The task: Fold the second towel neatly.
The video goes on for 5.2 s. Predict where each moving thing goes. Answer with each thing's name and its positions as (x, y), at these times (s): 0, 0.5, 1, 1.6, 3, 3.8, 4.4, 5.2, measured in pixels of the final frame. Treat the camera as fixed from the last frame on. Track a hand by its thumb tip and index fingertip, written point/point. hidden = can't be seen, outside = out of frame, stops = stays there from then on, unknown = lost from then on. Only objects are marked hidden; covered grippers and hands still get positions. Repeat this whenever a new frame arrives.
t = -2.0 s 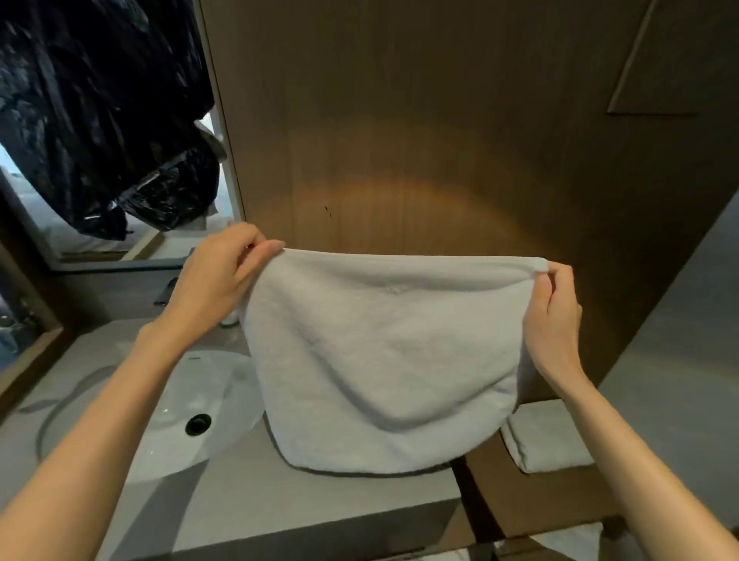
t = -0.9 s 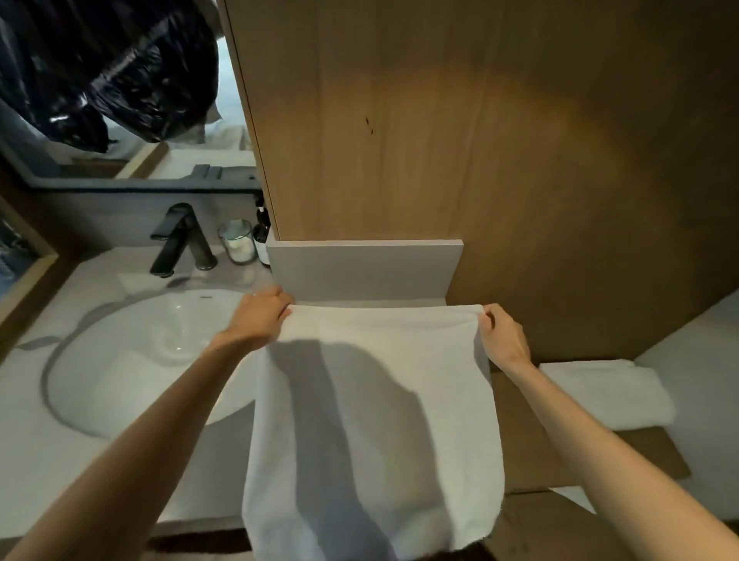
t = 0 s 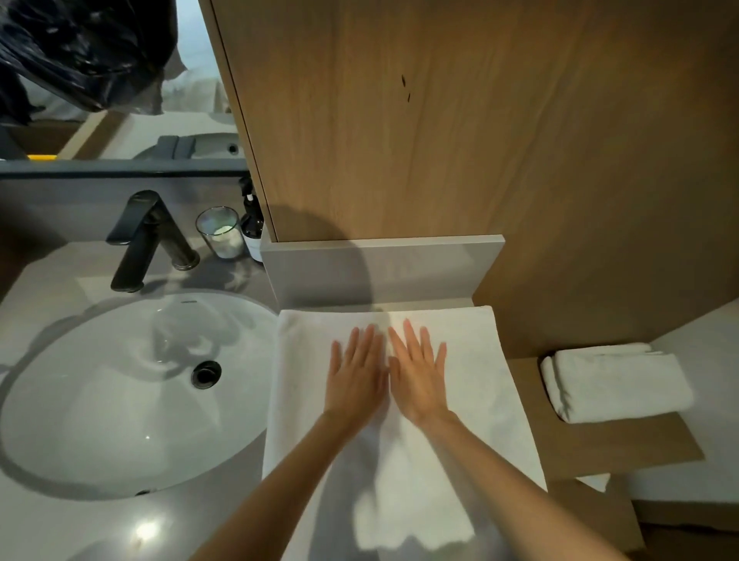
white hand towel: (398, 434) (396, 439) (400, 450) (394, 452) (398, 463) (402, 461) (405, 460) (402, 454)
left hand: (385, 364)/(377, 332) (352, 358)/(343, 324) (367, 404)/(362, 369) (372, 408)/(363, 365) (417, 465)/(405, 409) (418, 467)/(406, 412) (413, 513)/(404, 463) (335, 475)/(330, 442)
right hand: (394, 352)/(392, 327) (436, 350)/(442, 321) (399, 399)/(401, 371) (493, 432)/(504, 395) (513, 524)/(539, 528) (547, 543)/outside (426, 506)/(426, 459) (442, 469)/(436, 424)

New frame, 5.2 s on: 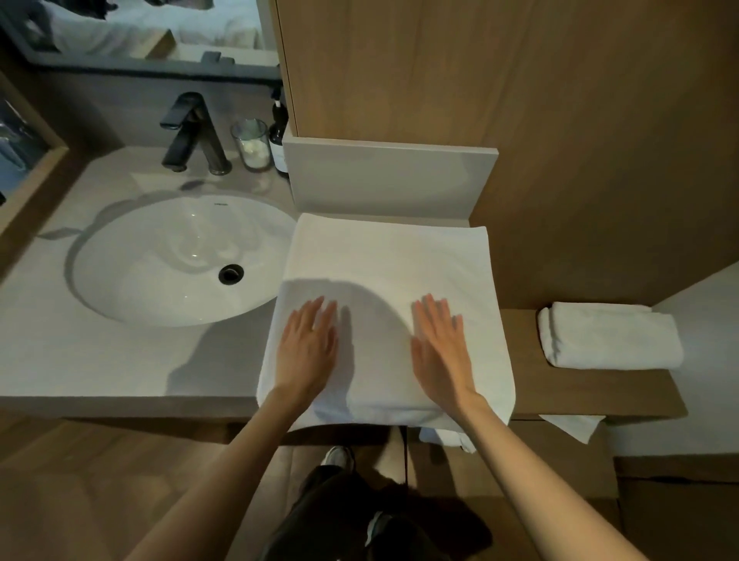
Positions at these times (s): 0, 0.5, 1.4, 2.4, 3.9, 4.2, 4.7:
white hand towel: (387, 320) (387, 321) (385, 322) (388, 320) (391, 300) (391, 293) (390, 289)
left hand: (330, 327)/(328, 305) (343, 311)/(345, 284) (350, 253)/(346, 229) (281, 401)/(258, 376) (276, 300)/(270, 319) (287, 280)/(285, 289) (289, 277)/(285, 285)
right hand: (419, 337)/(418, 303) (444, 306)/(448, 281) (442, 263)/(449, 243) (481, 401)/(500, 363) (510, 319)/(510, 317) (500, 304)/(501, 306) (494, 304)/(497, 307)

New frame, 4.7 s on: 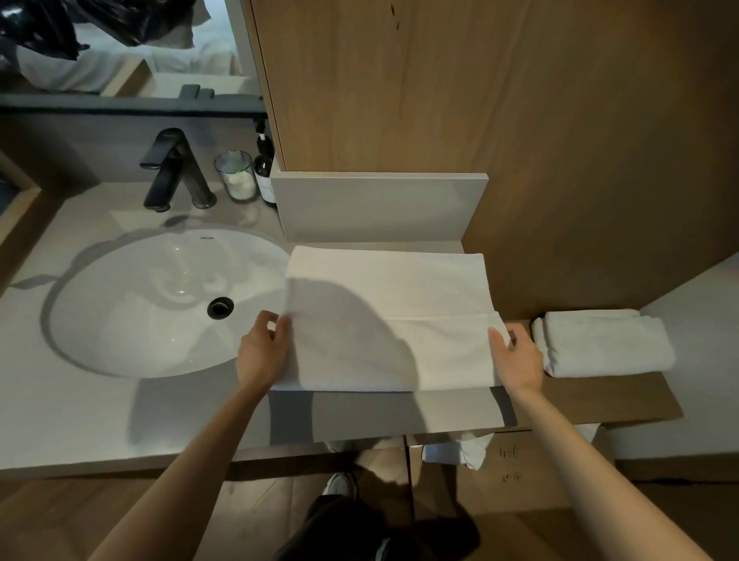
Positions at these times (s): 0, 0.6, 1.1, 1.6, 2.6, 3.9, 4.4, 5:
white hand towel: (389, 320) (393, 318) (391, 318) (392, 320) (391, 370) (390, 333) stops
left hand: (284, 315)/(280, 323) (282, 320)/(277, 326) (280, 319)/(267, 319) (379, 343)/(374, 311) (328, 462)/(327, 389) (278, 307)/(272, 314) (282, 311)/(271, 320) (383, 330)/(377, 296)
right hand: (494, 329)/(497, 331) (502, 330)/(501, 338) (494, 339)/(507, 309) (394, 343)/(397, 311) (458, 456)/(453, 380) (492, 319)/(493, 329) (486, 336)/(497, 324) (389, 331)/(391, 311)

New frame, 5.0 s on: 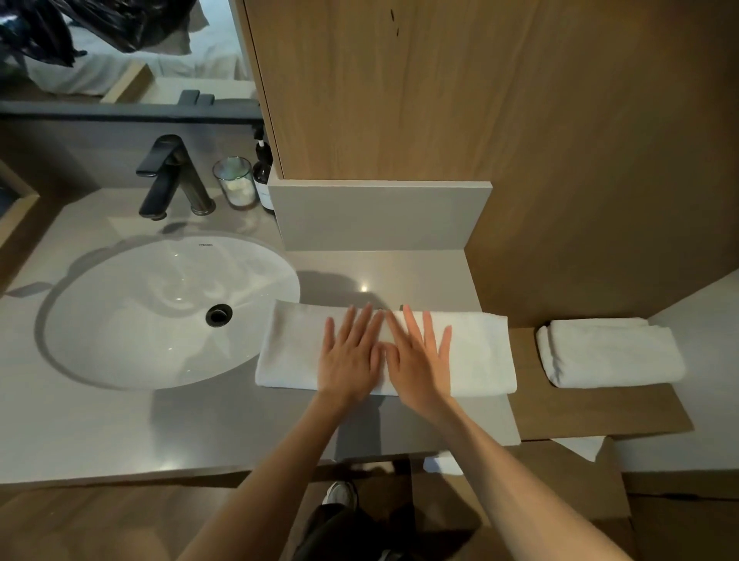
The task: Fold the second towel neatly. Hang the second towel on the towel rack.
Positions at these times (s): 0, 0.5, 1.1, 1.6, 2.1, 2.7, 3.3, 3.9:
white hand towel: (387, 349) (383, 351) (395, 359) (491, 351) outside hidden hidden hidden
left hand: (382, 342)/(376, 308) (318, 342)/(303, 308) (294, 335)/(293, 301) (449, 249)/(480, 199) unknown
right hand: (389, 344)/(391, 322) (432, 350)/(438, 315) (441, 365)/(452, 328) (539, 286)/(553, 232) unknown

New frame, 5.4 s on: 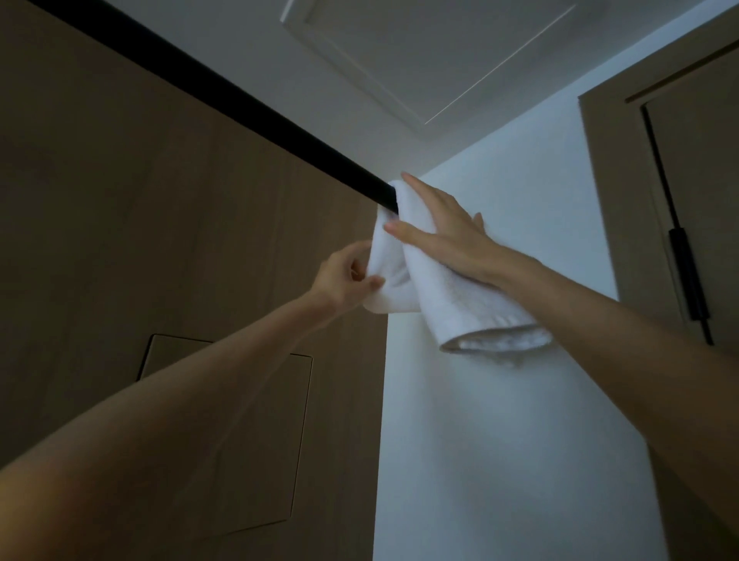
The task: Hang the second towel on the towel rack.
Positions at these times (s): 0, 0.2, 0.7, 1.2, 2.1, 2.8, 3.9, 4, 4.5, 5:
white hand towel: (439, 278) (437, 271) (418, 261) (403, 255) (409, 252) (397, 244) (424, 264) (423, 265) (432, 264) (432, 264)
left hand: (379, 275)/(377, 242) (380, 283)/(379, 251) (377, 293)/(387, 264) (326, 274)/(344, 260) (399, 260)/(362, 230) (385, 252)/(357, 220) (432, 308)/(392, 253) (429, 304)/(394, 262) (382, 324)/(366, 268) outside
right hand: (390, 214)/(405, 172) (394, 226)/(411, 176) (414, 238)/(433, 204) (384, 261)/(425, 192) (479, 222)/(462, 194) (471, 217)/(452, 212) (441, 228)/(434, 198) (442, 230)/(437, 199) (449, 295)/(444, 245) outside

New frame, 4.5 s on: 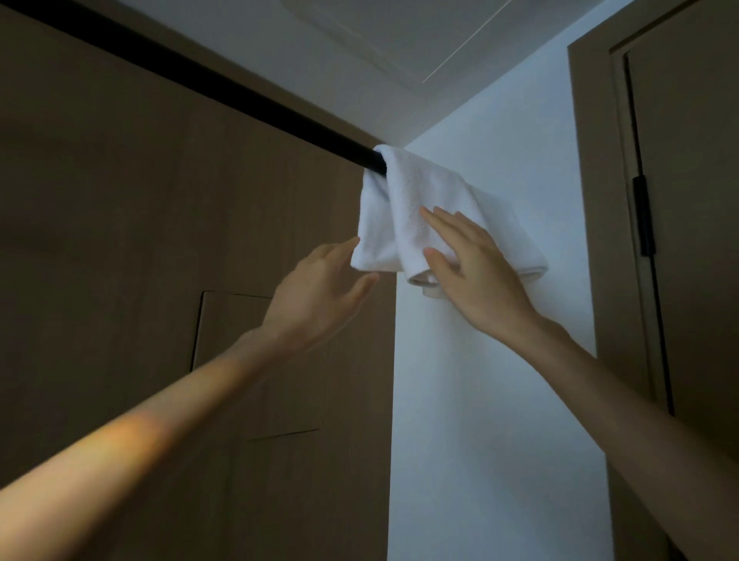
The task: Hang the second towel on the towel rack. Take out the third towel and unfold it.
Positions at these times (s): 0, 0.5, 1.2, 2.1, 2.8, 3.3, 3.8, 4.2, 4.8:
left hand: (376, 271)/(363, 229) (197, 494)/(214, 405) unknown
right hand: (428, 247)/(425, 207) (332, 476)/(323, 405) unknown

